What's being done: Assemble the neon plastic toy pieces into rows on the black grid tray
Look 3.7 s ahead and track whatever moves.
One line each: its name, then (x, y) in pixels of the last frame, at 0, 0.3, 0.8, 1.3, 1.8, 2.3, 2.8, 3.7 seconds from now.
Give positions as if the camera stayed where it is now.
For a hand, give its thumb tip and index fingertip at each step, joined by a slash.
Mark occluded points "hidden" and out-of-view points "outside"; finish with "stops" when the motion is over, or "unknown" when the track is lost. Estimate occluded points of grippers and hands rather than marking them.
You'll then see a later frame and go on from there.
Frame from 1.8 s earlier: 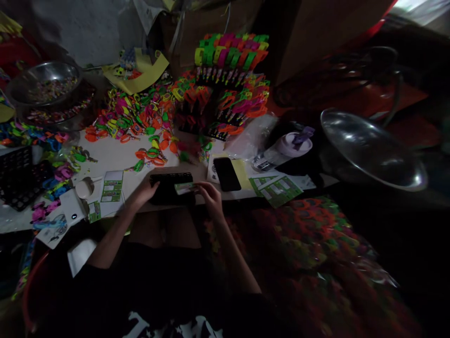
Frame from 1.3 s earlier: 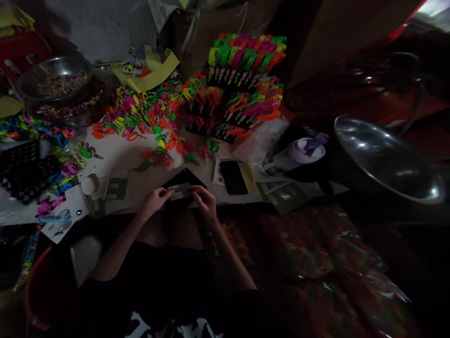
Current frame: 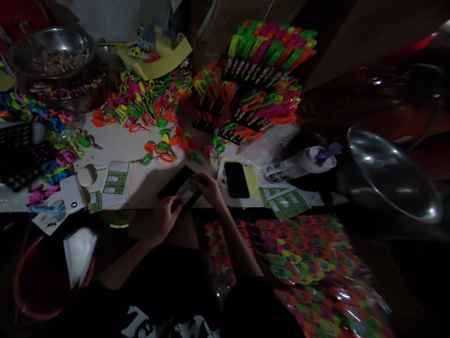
black grid tray: (180, 190) (180, 190) (180, 190) (180, 190) (180, 190) (173, 196) (174, 196) (165, 186)
green barcode sticker: (186, 192) (185, 192) (184, 191) (182, 190) (183, 191) (181, 191) (181, 191) (166, 181)
left hand: (181, 204)/(182, 199) (180, 201)/(181, 197) (178, 198)/(179, 194) (177, 199)/(179, 197) (186, 213)/(183, 194) (118, 196)/(105, 187) unknown
right hand: (190, 181)/(190, 178) (187, 180)/(187, 178) (186, 179)/(186, 178) (186, 181)/(184, 179) (189, 179)/(188, 174) (193, 185)/(189, 175) (185, 192)/(189, 182) (189, 180)/(190, 173)

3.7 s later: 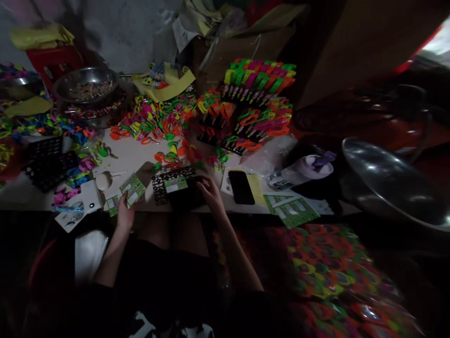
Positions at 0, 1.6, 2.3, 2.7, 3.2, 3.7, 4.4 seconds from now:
black grid tray: (175, 185) (143, 188) stops
green label sheet with white backing: hidden (144, 202) (149, 195) (145, 189) (141, 182) stops
green barcode sticker: hidden hidden (153, 207) (173, 221) (188, 194) stops
right hand: (197, 183)/(198, 177) (157, 196)/(154, 192) (163, 210)/(160, 211) (184, 214)/(185, 212) (192, 190)/(197, 187) (190, 190)/(193, 186) (200, 185)/(197, 181)

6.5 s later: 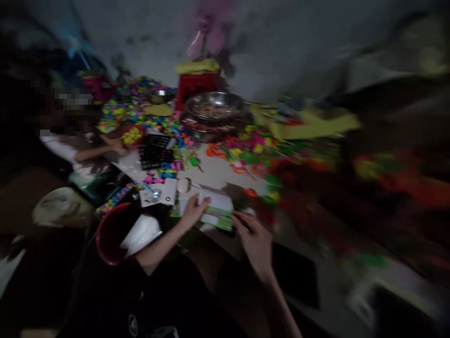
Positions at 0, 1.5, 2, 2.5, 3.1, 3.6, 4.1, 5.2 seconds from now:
black grid tray: (294, 274) (294, 274) (294, 274) (294, 274) (294, 274) (294, 274) (280, 223) (240, 207)
green label sheet with white backing: (215, 208) (221, 232) hidden hidden hidden hidden hidden hidden
green label sheet with white backing: (188, 202) (188, 202) (188, 202) (188, 202) (188, 202) (188, 195) hidden (215, 213)
green barcode sticker: (219, 219) (286, 252) (283, 253) (283, 255) (281, 254) (281, 252) (274, 222) (232, 204)
right hand: (234, 217)/(231, 214) (297, 255)/(303, 255) (285, 252)/(297, 252) (285, 255)/(302, 249) (301, 269)/(298, 249) (272, 271)/(277, 255) (269, 240)/(265, 225) (222, 246)/(217, 244)

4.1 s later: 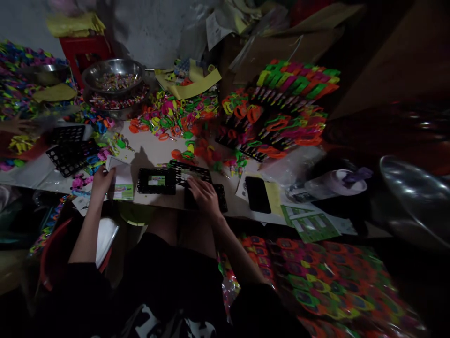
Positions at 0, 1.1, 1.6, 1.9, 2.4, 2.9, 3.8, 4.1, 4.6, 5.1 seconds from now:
black grid tray: (191, 175) (162, 177) (162, 177) (162, 177) (162, 177) (162, 177) (162, 177) (162, 177) hidden hidden
black grid tray: (209, 198) (209, 198) (209, 198) (209, 198) (209, 198) (209, 198) (204, 193) (208, 191) (162, 173) (156, 171)
green barcode sticker: (190, 176) (162, 176) (162, 176) (162, 176) (162, 176) (162, 176) (162, 176) (162, 176) hidden hidden
green barcode sticker: hidden (143, 215) (196, 214) (204, 194) (204, 194) (205, 193) (204, 194) (206, 192) (161, 172) (154, 171)
right hand: (191, 190)/(185, 181) (158, 216)/(155, 217) (203, 209)/(204, 207) (208, 191)/(214, 190) (207, 191)/(213, 189) (206, 191)/(212, 188) (218, 185)/(220, 181) (224, 187)/(224, 180) (179, 176)/(179, 168) (173, 170)/(178, 161)

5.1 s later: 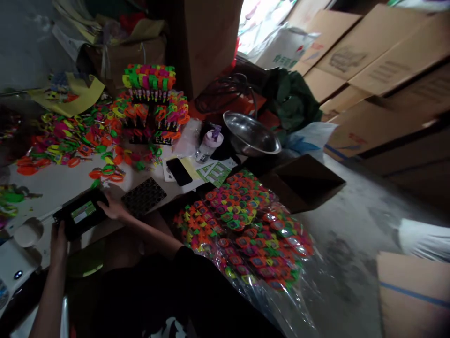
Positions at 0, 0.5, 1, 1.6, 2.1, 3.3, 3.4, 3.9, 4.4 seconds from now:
green label sheet with white backing: (216, 173) (217, 172) (142, 204) (121, 230) (117, 254) (133, 248) (134, 246) (134, 243) (136, 239)
left hand: (62, 220)/(54, 219) (74, 220)/(66, 215) (123, 217)/(127, 215) (123, 247)/(125, 235) (119, 247)/(123, 249) (134, 228)/(133, 212) stops
right hand: (99, 202)/(101, 190) (216, 184)/(215, 178) (165, 227)/(152, 219) (122, 236)/(116, 228) (118, 241)/(118, 245) (144, 208)/(144, 202) (143, 208)/(143, 203) (143, 209)/(142, 206) (138, 210)/(139, 202)

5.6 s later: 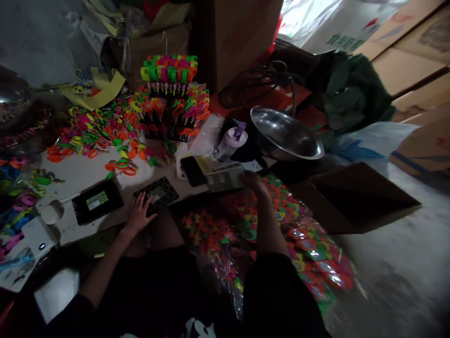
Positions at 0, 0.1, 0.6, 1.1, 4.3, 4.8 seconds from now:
left hand: (155, 213)/(152, 197) (153, 214)/(152, 198) (142, 195)/(142, 190) (151, 209)/(149, 197) unknown

